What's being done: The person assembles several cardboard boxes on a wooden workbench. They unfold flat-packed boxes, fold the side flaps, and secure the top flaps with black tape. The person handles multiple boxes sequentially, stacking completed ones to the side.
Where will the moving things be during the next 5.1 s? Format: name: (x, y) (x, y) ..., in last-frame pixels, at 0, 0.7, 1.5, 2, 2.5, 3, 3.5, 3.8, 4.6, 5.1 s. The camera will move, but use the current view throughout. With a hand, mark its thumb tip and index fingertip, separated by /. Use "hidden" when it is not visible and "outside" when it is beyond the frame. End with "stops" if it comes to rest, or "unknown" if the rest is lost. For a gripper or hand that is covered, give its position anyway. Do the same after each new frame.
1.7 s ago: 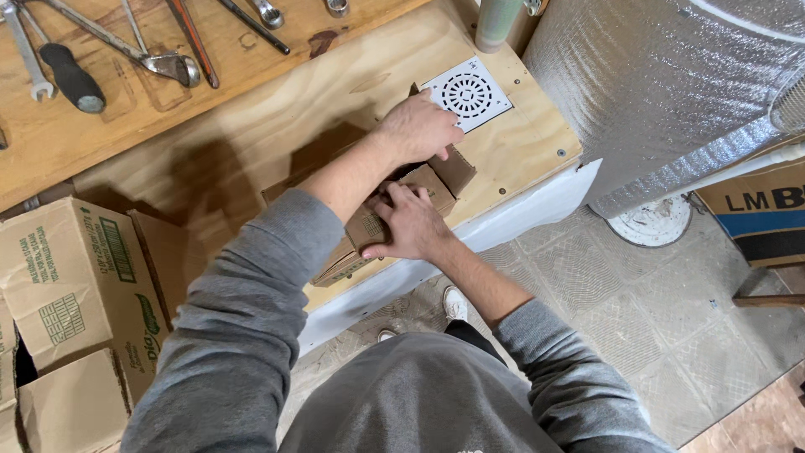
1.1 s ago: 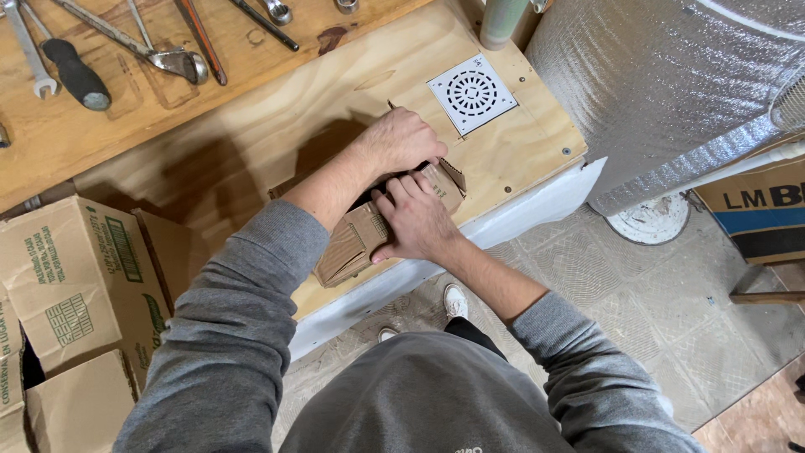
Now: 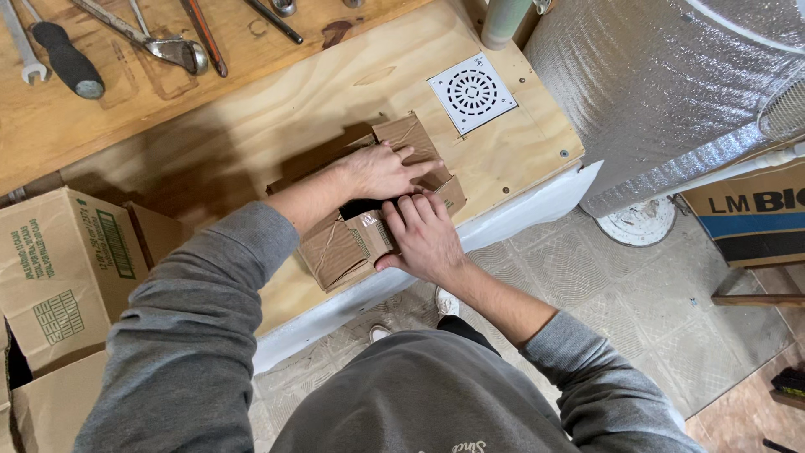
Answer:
Natura cardboard box: (367, 204) (369, 196) (375, 195) (224, 239) outside outside stops
left hand: (419, 190)/(436, 166) (378, 171)/(391, 148) (347, 259)/(302, 243) (275, 375)/(179, 409) (109, 418)/outside (132, 392)/outside (326, 266)/(307, 247) (349, 259)/(309, 238) (352, 259)/(313, 238) (353, 260)/(315, 240)
right hand: (374, 277)/(386, 205) (369, 248)/(376, 190) (432, 231)/(443, 175) (360, 225)/(362, 139) outside (84, 218)/(47, 165) (353, 217)/(338, 211) (399, 223)/(404, 188) (401, 223)/(407, 181) (403, 225)/(409, 183)

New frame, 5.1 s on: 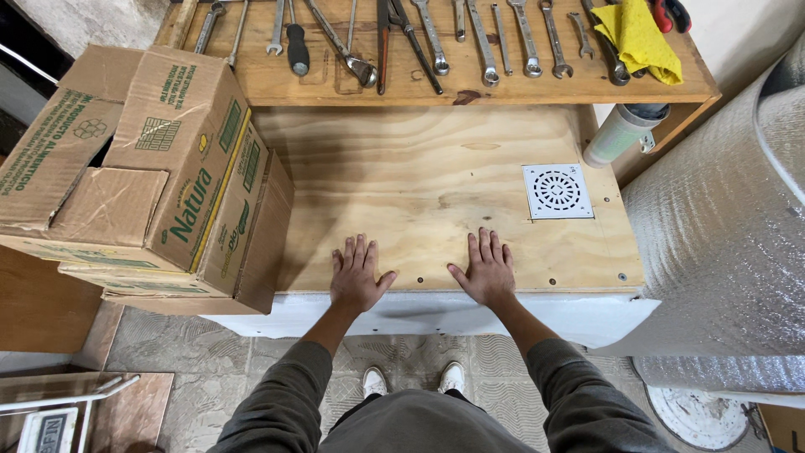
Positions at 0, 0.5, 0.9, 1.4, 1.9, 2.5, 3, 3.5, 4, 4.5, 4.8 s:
Natura cardboard box: (128, 157) (128, 157) (128, 157) (128, 157) (141, 163) (138, 144) (382, 201) (437, 200) (437, 203) (441, 205) (447, 212)
left hand: (394, 274)/(374, 244) (393, 273)/(373, 247) (393, 272)/(373, 245) (347, 259)/(345, 244) (124, 164)/(80, 132) (110, 154)/(39, 118) (356, 224)/(352, 178) (432, 216)/(450, 210) (428, 225)/(453, 208) (417, 250)/(451, 207) (424, 253)/(442, 214)
right hand: (449, 267)/(470, 237) (448, 267)/(470, 238) (450, 268)/(470, 238) (410, 286)/(416, 257) (292, 309)/(281, 253) (295, 285)/(285, 239) (362, 284)/(370, 242) (413, 266)/(421, 237) (424, 256)/(421, 249) (429, 264)/(421, 260) (427, 287)/(417, 281)

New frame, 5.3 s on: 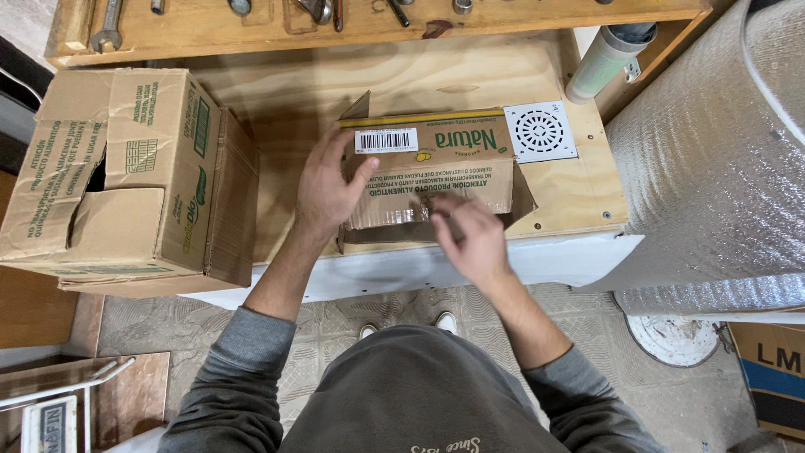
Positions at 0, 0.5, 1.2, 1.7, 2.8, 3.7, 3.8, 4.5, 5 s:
Natura cardboard box: (429, 170) (425, 170) (415, 138) (412, 154) (411, 163) (458, 158) (460, 158) (457, 173) (446, 180)
left hand: (375, 161)/(353, 141) (368, 160)/(345, 156) (349, 207)/(317, 161) (386, 249)/(335, 197) (419, 179)/(442, 160) (460, 217)/(460, 175) (445, 193)/(441, 162) (424, 209)/(415, 187) (371, 222)/(351, 206)
right hand: (437, 220)/(438, 213) (464, 149)/(503, 121) (497, 169)/(514, 163) (468, 211)/(498, 182) (408, 228)/(407, 225) (422, 263)/(427, 256) (442, 256)/(445, 253) (459, 228)/(473, 201) (540, 195)/(556, 192)

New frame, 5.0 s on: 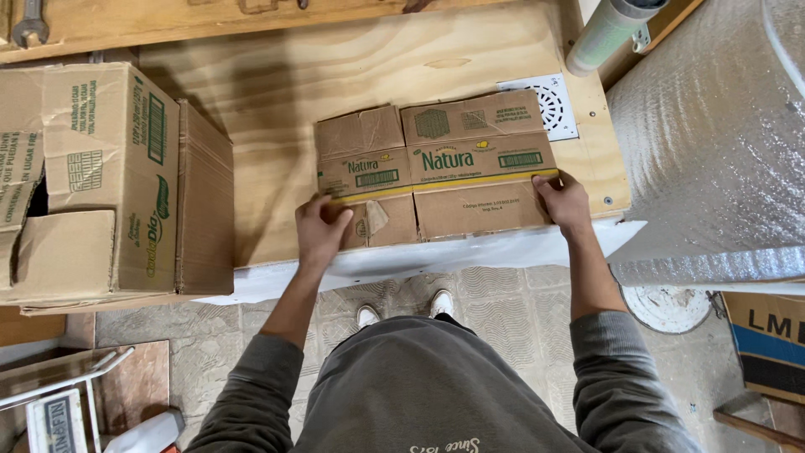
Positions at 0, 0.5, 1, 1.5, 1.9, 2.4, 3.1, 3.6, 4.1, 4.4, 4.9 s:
Natura cardboard box: (434, 167) (383, 137) (350, 83) (351, 18) (352, 29) (352, 60) stops
CadaDia cardboard box: (78, 186) (78, 186) (78, 186) (78, 186) (78, 186) (78, 186) (78, 186) (82, 187) (42, 190) (109, 160) (358, 169)
left hand: (355, 216)/(333, 198) (374, 193)/(333, 181) (395, 224)/(374, 191) (389, 187)/(371, 155) (389, 180)/(371, 149) (353, 191)/(347, 188) (27, 261)/outside outside (26, 325)/outside (90, 304)/(44, 303) (293, 248)/(266, 228)
right hand: (534, 179)/(551, 174) (426, 233)/(422, 237) (405, 218)/(411, 185) (389, 184)/(401, 148) (388, 176)/(398, 139) (360, 196)/(355, 165) (97, 245)/(82, 167) (111, 213)/(155, 155) (132, 238)/(142, 164) (195, 252)/(220, 159) (387, 242)/(422, 193)

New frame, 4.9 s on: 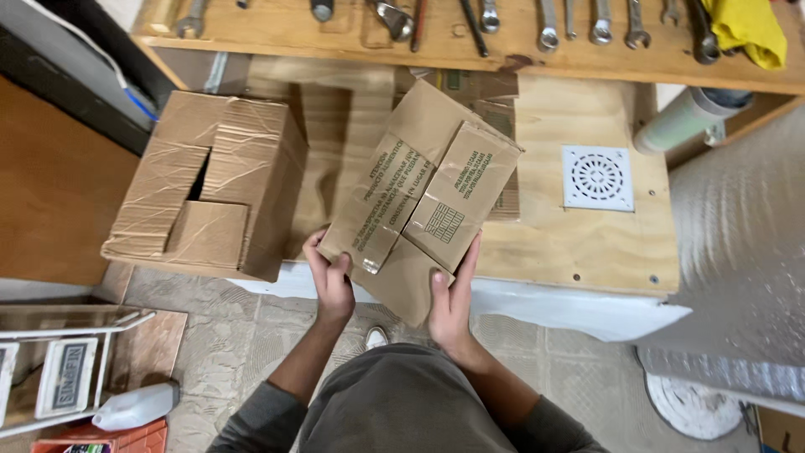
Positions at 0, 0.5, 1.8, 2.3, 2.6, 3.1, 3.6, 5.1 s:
CadaDia cardboard box: (421, 199) (471, 167) (467, 162) (467, 159) (468, 158) (471, 170) stops
left hand: (344, 257)/(325, 233) (393, 181)/(407, 149) (461, 175)/(492, 159) (458, 171)/(490, 155) (439, 201)/(480, 151) (442, 226)/(452, 180) (427, 170)/(403, 137) (409, 226)/(370, 161)
right hand: (434, 271)/(477, 233) (470, 230)/(476, 232) (450, 212)/(453, 195) (452, 209)/(446, 202) (453, 220)/(446, 209) (446, 254)/(447, 240) (487, 203)/(494, 190) (494, 231)/(566, 188)

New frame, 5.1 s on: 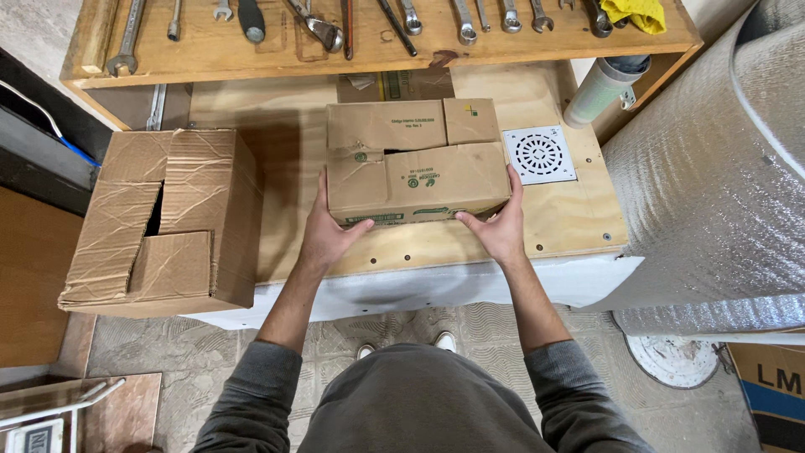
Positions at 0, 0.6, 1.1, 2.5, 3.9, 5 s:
CadaDia cardboard box: (416, 161) (416, 162) (418, 165) (421, 146) (443, 160) (456, 197)
left hand: (373, 223)/(325, 168) (363, 148)/(311, 130) (367, 171)/(325, 144) (414, 184)/(441, 165) (427, 188)/(411, 151) (417, 223)/(405, 198)
right hand: (453, 214)/(509, 163) (479, 138)/(511, 127) (466, 168)/(508, 145) (409, 230)/(414, 205) (476, 171)/(503, 142) (508, 212)/(527, 196)

